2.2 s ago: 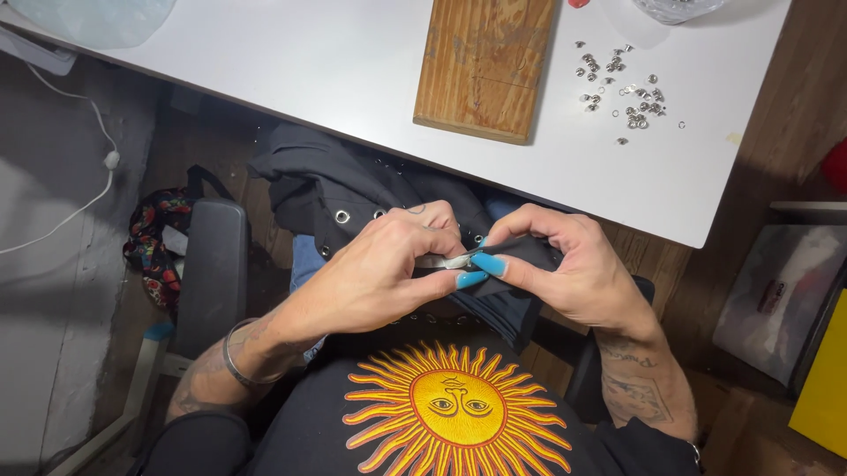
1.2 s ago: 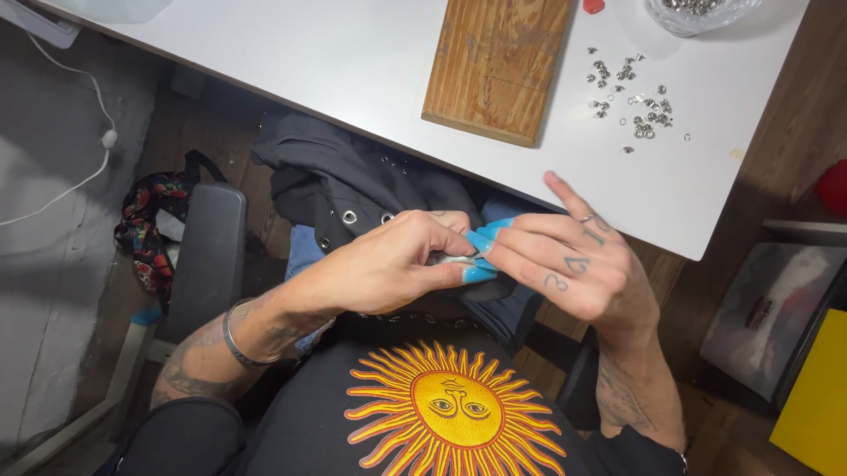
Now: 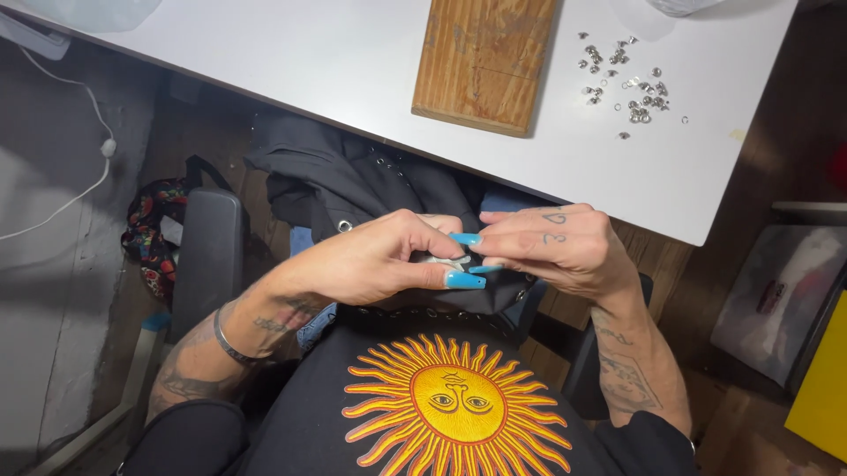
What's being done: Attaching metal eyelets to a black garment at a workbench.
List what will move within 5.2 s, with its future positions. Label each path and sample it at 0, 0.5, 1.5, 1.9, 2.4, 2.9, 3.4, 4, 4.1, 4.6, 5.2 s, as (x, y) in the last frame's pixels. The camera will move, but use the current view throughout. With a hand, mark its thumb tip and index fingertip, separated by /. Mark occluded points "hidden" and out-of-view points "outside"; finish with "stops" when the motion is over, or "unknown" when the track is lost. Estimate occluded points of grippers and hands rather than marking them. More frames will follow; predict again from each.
black garment with metal eyelets: (384, 205) (377, 208) (403, 174) (374, 184) (355, 182) (348, 196) (357, 195) (372, 184) (371, 181) (392, 185) (380, 191)
small scrap of masking tape: hidden hidden hidden hidden (479, 223) (500, 212) (511, 217) (496, 230) (499, 234) (487, 218) (478, 232)
long strip of masking tape: (446, 262) (440, 263) (447, 205) (446, 209) (443, 215) (447, 201) (453, 203) (451, 220) (450, 223) hidden hidden
left hand: (464, 279)/(456, 294) (460, 283)/(459, 294) (447, 239)/(427, 225) (466, 238)/(445, 242) (434, 191)/(419, 224) (437, 174)/(426, 202) (439, 181)/(431, 204) (455, 206)/(490, 167) (469, 225)/(496, 168) (467, 244)/(472, 244) (455, 264)/(460, 270)
right hand: (491, 258)/(477, 253) (476, 253)/(466, 249) (478, 251)/(475, 239) (473, 268)/(464, 250) (492, 243)/(484, 241) (517, 236)/(511, 234) (525, 243)/(516, 236) (511, 254)/(502, 243) (511, 256)/(504, 243) (519, 232)/(522, 188) (483, 257)/(479, 248)

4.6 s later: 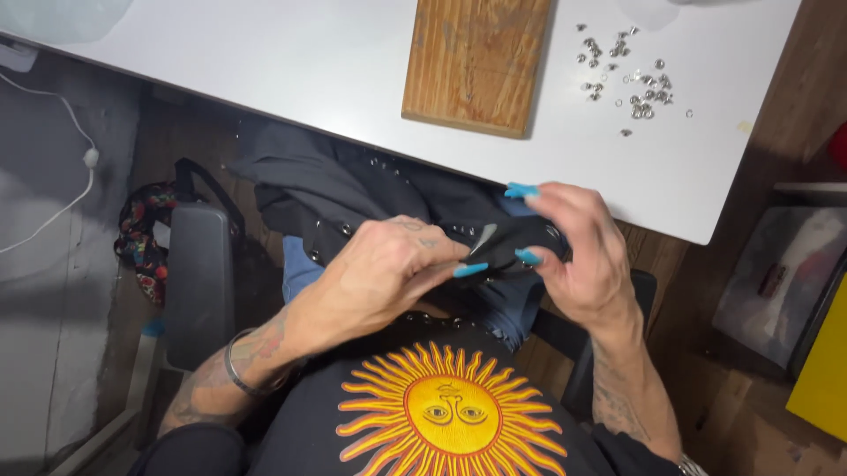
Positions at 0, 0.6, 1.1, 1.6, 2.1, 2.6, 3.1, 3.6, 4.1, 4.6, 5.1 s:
black garment with metal eyelets: (384, 205) (371, 211) (367, 217) (363, 211) (363, 214) (365, 214) (360, 217) (359, 217) (391, 209) (396, 206) (352, 198)
small scrap of masking tape: (484, 237) (478, 251) (472, 264) (462, 253) (466, 258) (469, 264) (631, 212) (810, 156) (753, 165) (710, 171) (710, 171)
left hand: (464, 265)/(469, 263) (453, 286)/(458, 292) (445, 287)/(442, 299) (440, 277)/(443, 287) (448, 293)/(432, 306) (447, 291)/(445, 306) (447, 303)/(442, 314) (442, 295)/(441, 303) (447, 297)/(457, 297) (453, 290)/(462, 289) (482, 239)/(492, 197)
right hand: (517, 251)/(521, 203) (481, 278)/(477, 266) (489, 277)/(480, 241) (483, 254)/(475, 237) (463, 298)/(477, 281) (476, 299)/(486, 267) (477, 286)/(480, 284) (836, 181)/(788, 203) (700, 175)/(712, 193) (531, 316)/(526, 225) (506, 244)/(508, 257)

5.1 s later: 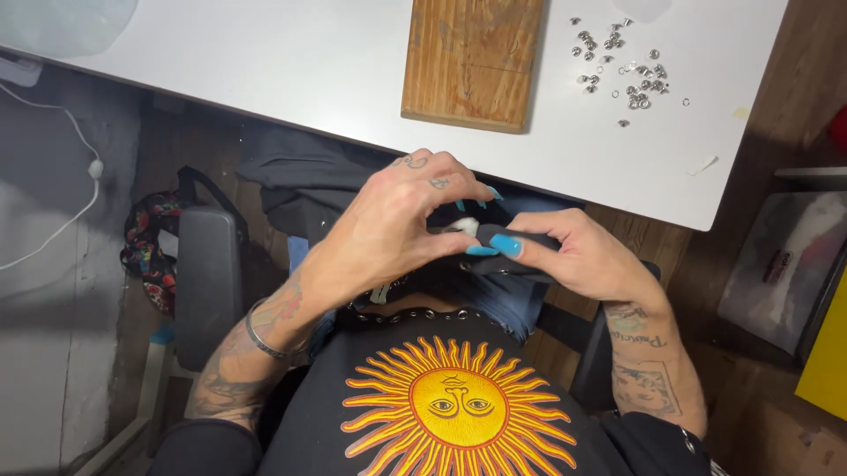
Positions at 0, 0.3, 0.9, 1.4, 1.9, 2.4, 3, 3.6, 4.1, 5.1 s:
black garment with metal eyelets: (351, 205) (424, 237) (433, 247) (425, 246) (408, 243) (395, 241) (394, 240) (401, 241) (409, 246) (410, 243)
long strip of masking tape: (463, 226) (474, 215) (483, 216) (426, 224) (381, 226) (355, 220) (332, 224) (377, 209) (407, 186) (402, 195)
left hand: (481, 240)/(489, 198) (467, 181)/(479, 162) (469, 219)/(473, 204) (394, 227)/(396, 219) (333, 232)/(336, 224) (300, 227)/(306, 215) (272, 231)/(281, 216) (336, 217)/(338, 200) (387, 228)/(374, 178) (400, 215)/(369, 167)
right hand: (504, 244)/(507, 257) (533, 228)/(518, 227) (556, 215)/(544, 218) (566, 210)/(550, 208) (575, 201)/(561, 200) (579, 198)/(560, 205) (582, 200)/(565, 199) (579, 202)/(562, 206) (578, 203)/(562, 208) (579, 219)/(573, 231)

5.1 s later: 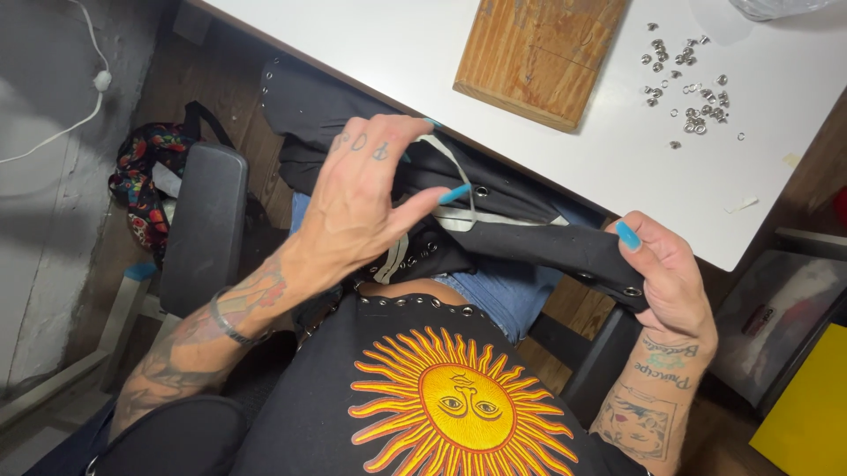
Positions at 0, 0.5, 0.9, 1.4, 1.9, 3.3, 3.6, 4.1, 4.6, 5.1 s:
black garment with metal eyelets: (443, 222) (442, 218) (432, 230) (425, 217) (396, 180) (408, 183) (410, 169) stops
long strip of masking tape: (457, 167) (458, 180) (475, 188) (445, 194) (458, 197) (468, 236) (522, 226) (542, 247) (839, 261) (770, 222)
left hand: (450, 188)/(428, 130) (457, 207)/(444, 146) (457, 210)/(463, 159) (419, 217)/(424, 180) (448, 226)/(450, 218) (431, 234)/(442, 219) (461, 262)/(476, 177) (515, 243)/(522, 235) (758, 243)/(808, 241) (702, 215)/(726, 186)
right hand: (621, 232)/(610, 244) (573, 249)/(581, 242) (461, 268)/(446, 259) (462, 242)/(463, 227) (462, 237)/(463, 224) (488, 234)/(484, 230) (594, 264)/(595, 226) (586, 249)/(596, 227) outside outside

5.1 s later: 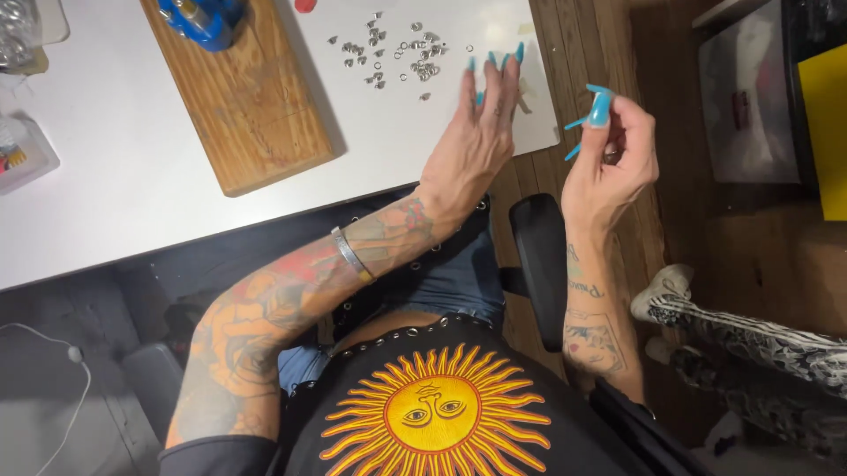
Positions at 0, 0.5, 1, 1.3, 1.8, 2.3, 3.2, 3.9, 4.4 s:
black garment with metal eyelets: (384, 271) (384, 271) (384, 271) (384, 271) (384, 271) (384, 271) (310, 265) (244, 357) outside
long strip of masking tape: (523, 98) (510, 87) (510, 87) (510, 87) (530, 104) (518, 96) (499, 84) stops
left hand: (487, 128)/(484, 94) (478, 162)/(487, 141) (490, 226)/(492, 259) (502, 247)/(481, 261) (525, 89)/(506, 98) (524, 64)/(508, 6) (263, 313)/(234, 281) (213, 407)/(264, 301) outside
right hand: (602, 114)/(601, 101) (544, 170)/(602, 92) (553, 150)/(554, 119) (558, 122)/(554, 108) (611, 166)/(657, 105) (602, 169)/(638, 114) (397, 246)/(397, 206) (331, 337)/(323, 312) (196, 383)/(228, 340)

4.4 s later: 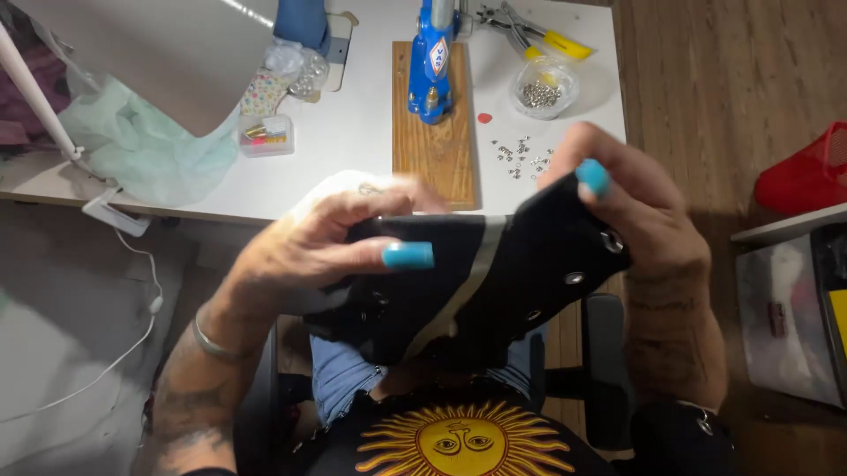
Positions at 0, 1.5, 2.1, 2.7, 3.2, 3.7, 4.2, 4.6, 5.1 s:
black garment with metal eyelets: (470, 278) (485, 430) (437, 301) (466, 265) (439, 230) (450, 213) (451, 210) (422, 214) (424, 226)
left hand: (401, 252)/(440, 245) (348, 314)/(326, 304) (419, 268)/(398, 277) (428, 286)/(446, 303) (437, 282)/(429, 285) (436, 262)/(457, 259) (449, 265)/(421, 261) (385, 239)/(388, 264) (382, 244)/(385, 270)
right hand: (579, 181)/(559, 191) (642, 258)/(621, 249) (459, 342)/(477, 231) (532, 194)/(535, 190) (500, 196)/(480, 206) (507, 183)/(505, 182) (507, 200)/(516, 175) (521, 332)/(529, 344) (515, 357)/(517, 360)

